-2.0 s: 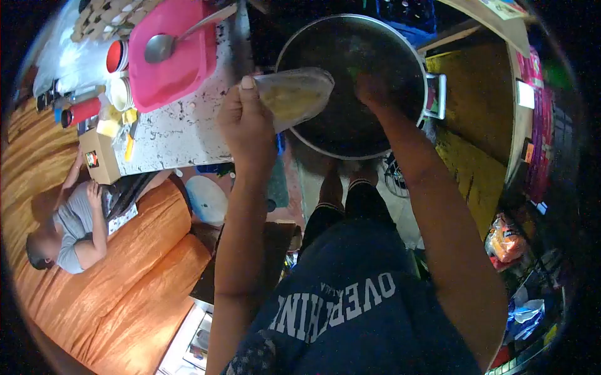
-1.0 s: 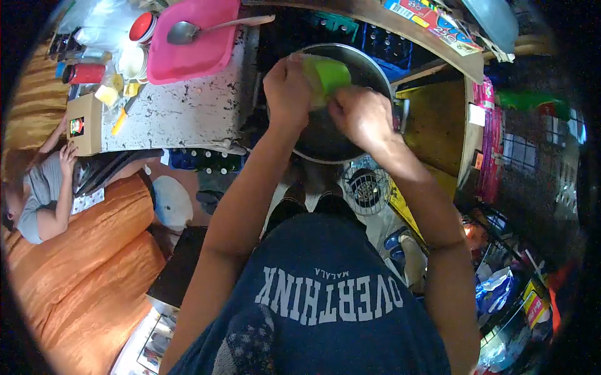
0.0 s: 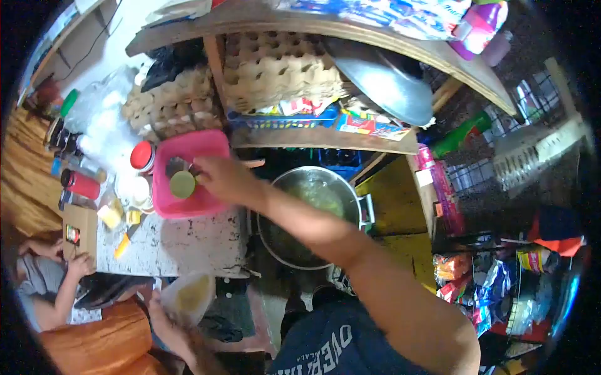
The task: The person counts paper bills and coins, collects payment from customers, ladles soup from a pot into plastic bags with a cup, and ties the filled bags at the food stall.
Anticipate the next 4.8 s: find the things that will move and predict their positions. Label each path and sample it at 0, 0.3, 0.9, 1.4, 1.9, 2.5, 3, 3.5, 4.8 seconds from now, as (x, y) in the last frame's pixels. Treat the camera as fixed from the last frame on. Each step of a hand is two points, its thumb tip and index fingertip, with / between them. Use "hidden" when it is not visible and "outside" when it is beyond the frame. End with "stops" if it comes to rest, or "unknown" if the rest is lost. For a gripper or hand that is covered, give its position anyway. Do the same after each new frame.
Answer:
clear plastic bag of soup: (189, 297) (181, 324) (217, 364) outside outside outside outside outside hidden
large aluminum pot lid: (380, 80) (379, 81) (382, 110) (318, 236) (306, 220) (309, 206) stops
red and blue pot holder: hidden hidden (423, 76) (319, 228) (303, 214) (307, 275) (307, 275) hidden hidden
left hand: (164, 303)/(157, 289) (148, 341)/(151, 328) outside/(186, 372) outside outside outside outside outside unknown
right hand: (202, 177)/(202, 166) (389, 49)/(394, 42) (421, 85)/(421, 72) (321, 234)/(321, 221) (303, 217)/(309, 209) outside outside outside unknown

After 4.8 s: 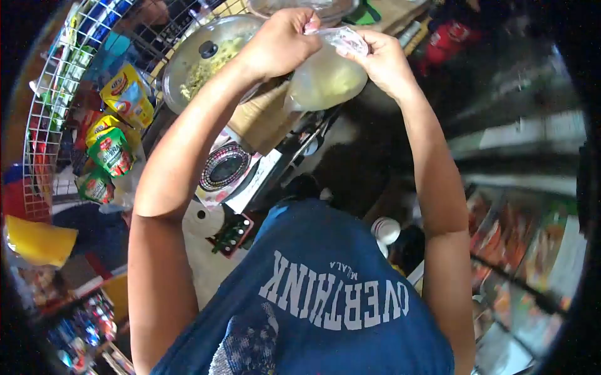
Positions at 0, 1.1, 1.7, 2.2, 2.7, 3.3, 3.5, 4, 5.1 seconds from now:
clear plastic bag of soup: (327, 75) (311, 29) (311, 28) (315, 29) (312, 31) (317, 31) (313, 19) (311, 25) (314, 36)
left hand: (318, 40)/(307, 36) (333, 41)/(292, 36) (317, 34)/(290, 30) (312, 29)/(303, 28) (309, 38)/(303, 35) (317, 39)/(309, 31) (321, 30)/(305, 27) (318, 42)/(310, 31) (310, 43)/(309, 45)
right hand: (337, 51)/(339, 45) (315, 16)/(311, 17) (333, 30)/(331, 27) (336, 29)/(335, 29) (335, 30)/(334, 23) outside (327, 28)/(299, 21) (324, 13)/(322, 13) (328, 40)/(324, 37)

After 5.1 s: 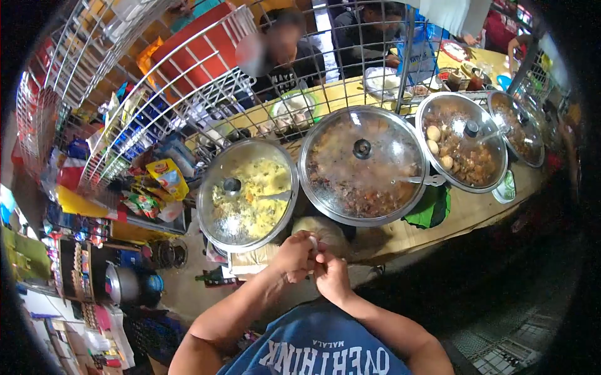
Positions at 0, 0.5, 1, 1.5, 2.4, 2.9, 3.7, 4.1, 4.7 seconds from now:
clear plastic bag of soup: (317, 236) (333, 244) (318, 244) (315, 230) (307, 231) (308, 233) (309, 235) (320, 227) (320, 227)
left hand: (312, 239)/(316, 236) (312, 254)/(314, 249) (303, 244)/(308, 239) (305, 242)/(307, 238) (301, 238)/(310, 243) (302, 239)/(303, 229) (306, 237)/(308, 233) (376, 272)/(382, 261) (410, 223)/(409, 216)
right hand: (316, 257)/(312, 254) (296, 245)/(296, 242) (319, 238)/(321, 240) (309, 252)/(308, 245) (307, 239)/(312, 239) (305, 233)/(306, 230) (300, 230)/(304, 231) (422, 214)/(428, 204) (447, 201)/(443, 197)

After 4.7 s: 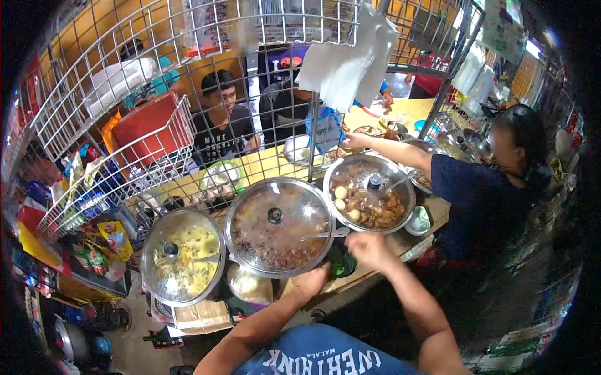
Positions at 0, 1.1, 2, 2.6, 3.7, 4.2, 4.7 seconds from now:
clear plastic bag of soup: (250, 283) (250, 283) (250, 283) hidden (248, 291) (235, 297) (187, 291)
translucent plastic carrier bag: hidden (392, 76) (251, 309) (205, 322) (177, 332) (164, 336) (218, 339)
left hand: (327, 270)/(325, 265) (283, 337)/(286, 317) (257, 333)/(243, 325) (188, 339)/(196, 334) (165, 336)/(159, 331) (157, 341)/(161, 340) (206, 321)/(218, 326)
right hand: (352, 246)/(349, 244) (411, 99)/(408, 97) (248, 332)/(247, 290) (212, 283)/(226, 283) (241, 280)/(241, 274) (230, 293)/(228, 290) (186, 301)/(172, 295)

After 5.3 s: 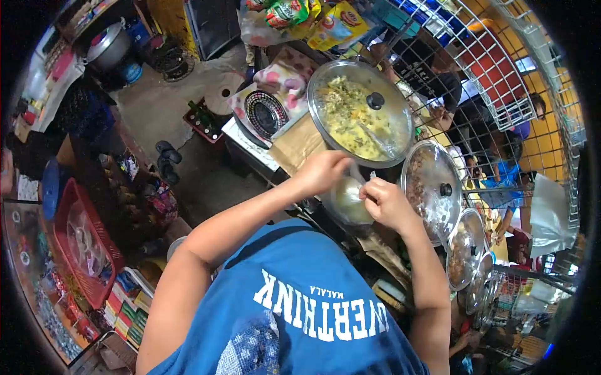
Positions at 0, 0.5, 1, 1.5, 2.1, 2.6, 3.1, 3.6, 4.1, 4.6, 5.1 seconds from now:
clear plastic bag of soup: (350, 199) (340, 193) (154, 70) (117, 45) hidden hidden outside (115, 12) (126, 73) (352, 367) outside
translucent plastic carrier bag: (347, 195) (340, 188) (153, 65) (116, 40) hidden hidden outside (114, 9) (123, 111) outside outside
left hand: (348, 164)/(348, 156) (353, 138)/(361, 135) (147, 30)/(161, 30) (116, 30)/(123, 29) outside outside outside (114, 3)/(125, 2) (134, 138)/(147, 156) (312, 217)/(334, 209) (386, 258)/(401, 253)
right hand: (368, 200)/(366, 195) (362, 198)/(367, 201) (178, 86)/(188, 81) (115, 44)/(123, 41) outside outside/(146, 2) (147, 33)/(148, 39) (122, 8)/(128, 7) (123, 122)/(126, 125) outside unknown

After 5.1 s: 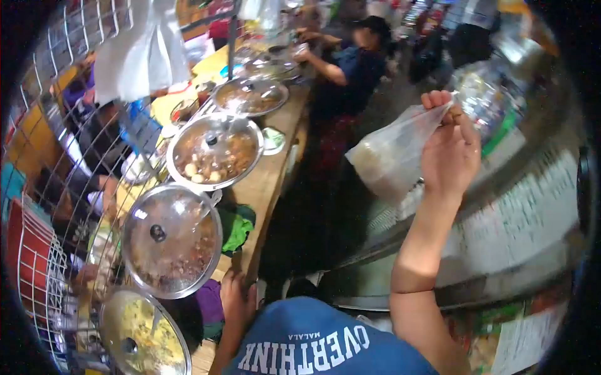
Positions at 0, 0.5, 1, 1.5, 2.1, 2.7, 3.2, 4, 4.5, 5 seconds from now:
clear plastic bag of soup: (380, 164) (316, 99) (299, 52) (269, 51) (296, 99) (241, 188) (236, 190) stops
translucent plastic carrier bag: (394, 155) (324, 91) (299, 46) (270, 42) (300, 88) (242, 186) (233, 189) stops
left hand: (253, 287)/(241, 273) (243, 243)/(236, 243) (253, 231)/(236, 229) (251, 234)/(233, 236) (251, 235)/(238, 237) (259, 208)/(221, 204) (253, 194)/(218, 199) (264, 218)/(247, 233) (256, 204)/(237, 222) (259, 208)/(240, 229)
right hand: (469, 117)/(449, 93) (358, 59)/(354, 58) (319, 22)/(311, 21) (290, 9)/(278, 9) (321, 48)/(312, 47) (253, 167)/(246, 164) (231, 123)/(230, 125) (179, 62)/(172, 71) (178, 59)/(172, 68) (187, 53)/(176, 60)

